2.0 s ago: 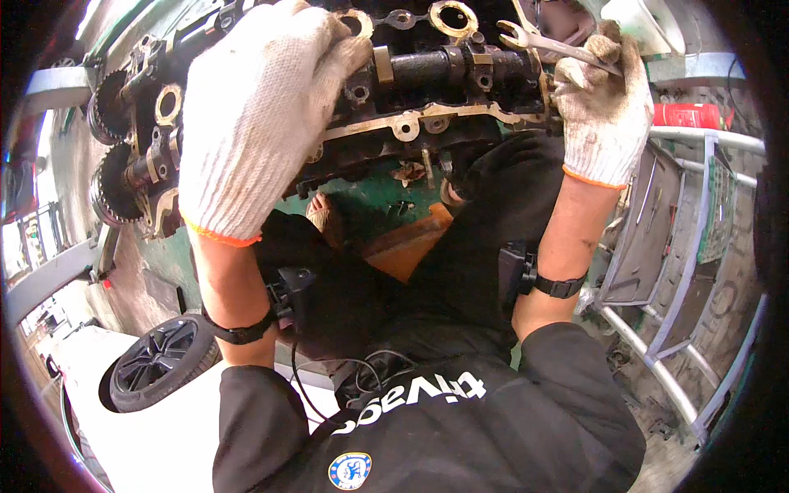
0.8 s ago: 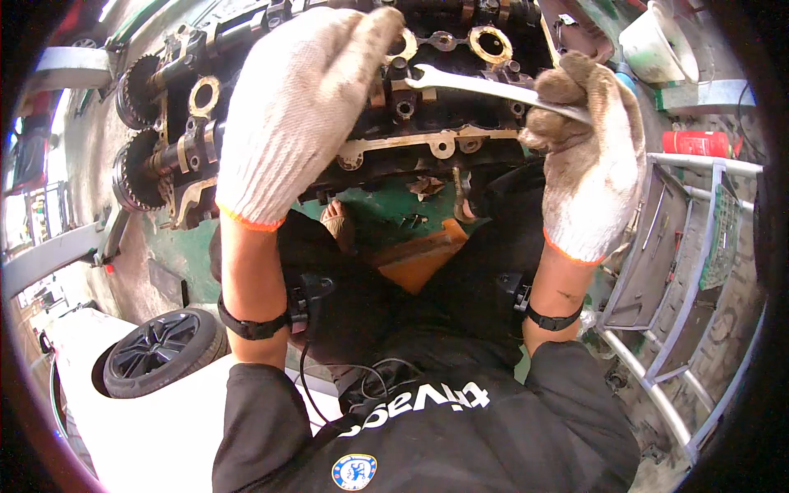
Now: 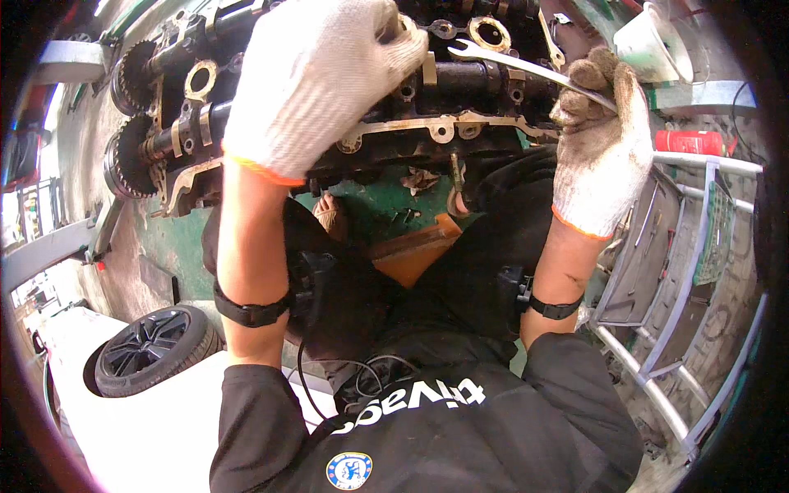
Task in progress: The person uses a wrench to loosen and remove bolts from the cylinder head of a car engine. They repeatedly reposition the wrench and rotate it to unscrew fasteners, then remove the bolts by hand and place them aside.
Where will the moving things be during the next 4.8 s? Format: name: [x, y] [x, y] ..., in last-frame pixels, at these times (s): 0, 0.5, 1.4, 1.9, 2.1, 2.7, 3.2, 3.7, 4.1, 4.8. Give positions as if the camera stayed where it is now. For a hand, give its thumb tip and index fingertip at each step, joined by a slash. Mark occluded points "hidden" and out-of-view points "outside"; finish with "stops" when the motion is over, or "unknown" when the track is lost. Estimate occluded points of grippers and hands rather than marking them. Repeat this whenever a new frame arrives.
silver open-end wrench: [538, 70] [568, 73] [617, 72] [598, 67] [597, 66] [594, 66] stops
left hand: [424, 40]/[383, 32] [398, 53]/[386, 23] [394, 47]/[389, 28] [392, 46]/[395, 26] [387, 52]/[396, 31] [407, 42]/[387, 29] [408, 45]/[379, 32] [399, 48]/[381, 29] [406, 47]/[409, 25] [410, 46]/[368, 23]
right hand: [632, 78]/[600, 52] [653, 87]/[627, 64] [652, 95]/[641, 81] [643, 89]/[632, 79] [644, 90]/[634, 82] [645, 91]/[633, 80] stops

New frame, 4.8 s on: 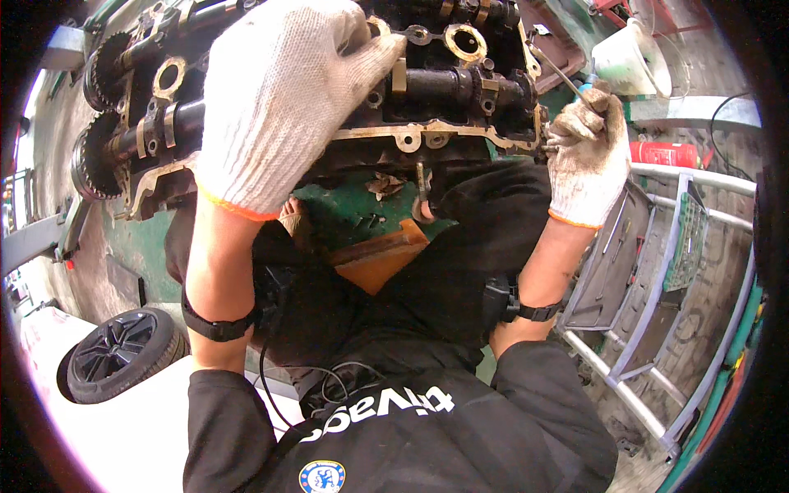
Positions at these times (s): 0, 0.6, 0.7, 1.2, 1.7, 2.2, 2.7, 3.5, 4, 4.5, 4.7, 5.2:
left hand: [383, 51]/[343, 25] [388, 46]/[379, 26] [382, 52]/[372, 33] [398, 51]/[377, 36] [411, 48]/[373, 45] [393, 56]/[364, 56] [374, 58]/[355, 50] [404, 59]/[377, 39] [403, 52]/[372, 41] [405, 52]/[371, 36] [408, 44]/[380, 20] outside/[353, 18]

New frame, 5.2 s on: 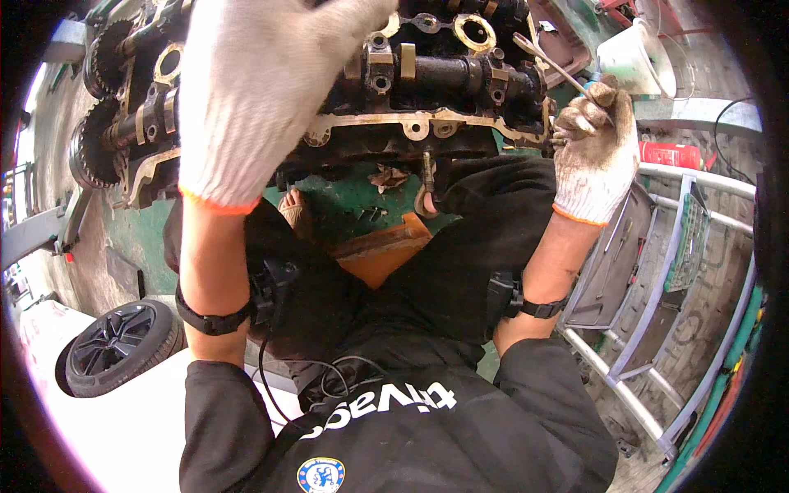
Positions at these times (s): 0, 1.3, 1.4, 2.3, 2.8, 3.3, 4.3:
silver open-end wrench: [563, 74] hidden hidden [542, 86] [571, 130] [494, 127] [521, 86]
left hand: outside/[361, 1] [355, 222]/[356, 218] [358, 222]/[359, 218] [352, 229]/[349, 214] [348, 223]/[388, 175] [384, 76]/[412, 30] [456, 53]/[462, 33]
right hand: [628, 100]/[611, 83] [620, 93]/[602, 80] [620, 94]/[603, 81] [586, 115]/[573, 96] [598, 176]/[586, 152] [512, 182]/[506, 142] [564, 117]/[557, 107]

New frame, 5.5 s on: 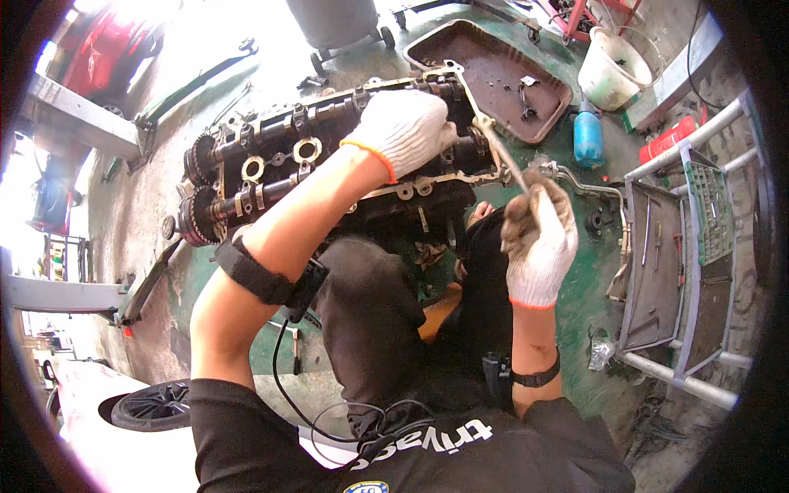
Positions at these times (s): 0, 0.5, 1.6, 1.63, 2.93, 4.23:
silver open-end wrench: [508, 160] [493, 76] [481, 71] [480, 71] [484, 102] hidden
left hand: [444, 131]/[425, 125] [440, 135]/[444, 119] [450, 134]/[441, 125] [449, 134]/[440, 126] [447, 133]/[432, 122] [444, 133]/[443, 116]
right hand: [543, 186]/[529, 175] [519, 84]/[508, 79] [509, 66]/[485, 65] [506, 66]/[481, 65] [497, 95]/[471, 84] [499, 103]/[478, 89]

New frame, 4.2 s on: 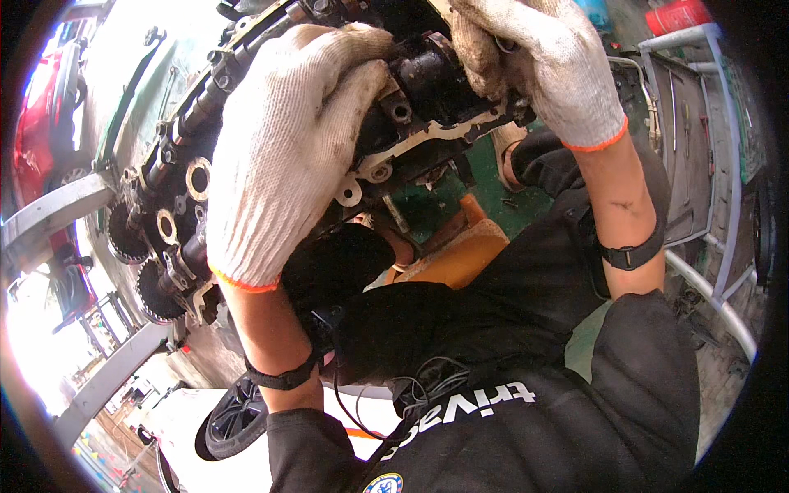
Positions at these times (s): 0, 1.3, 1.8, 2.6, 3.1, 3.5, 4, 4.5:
left hand: [379, 67]/[369, 31] [353, 46]/[344, 43] [320, 24]/[336, 44] [343, 35]/[348, 44] [355, 73]/[354, 46] [355, 52]/[343, 48] [332, 50]/[344, 33] [342, 54]/[345, 36]
right hand: outside outside outside outside outside [463, 3]/outside stops

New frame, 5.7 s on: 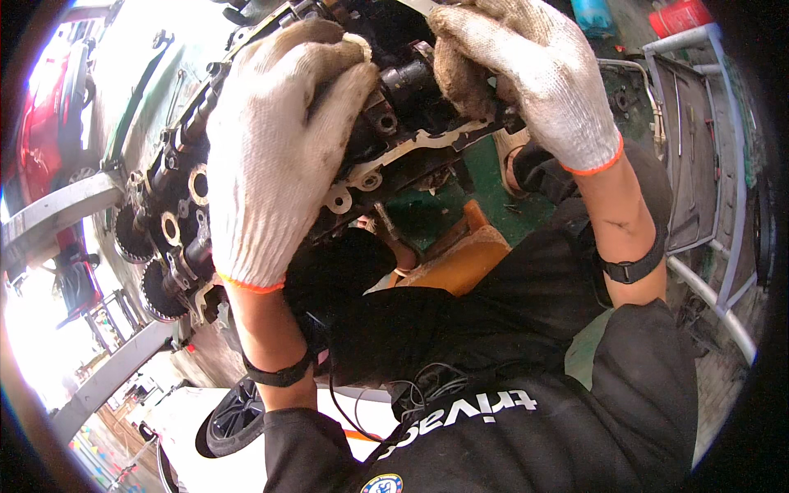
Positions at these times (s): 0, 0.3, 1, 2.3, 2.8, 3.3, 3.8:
left hand: [356, 78]/[346, 50] [355, 69]/[336, 44] [368, 66]/[339, 57] [357, 75]/[340, 48] [361, 70]/[334, 52] [360, 72]/[339, 50] [372, 69]/[340, 52]

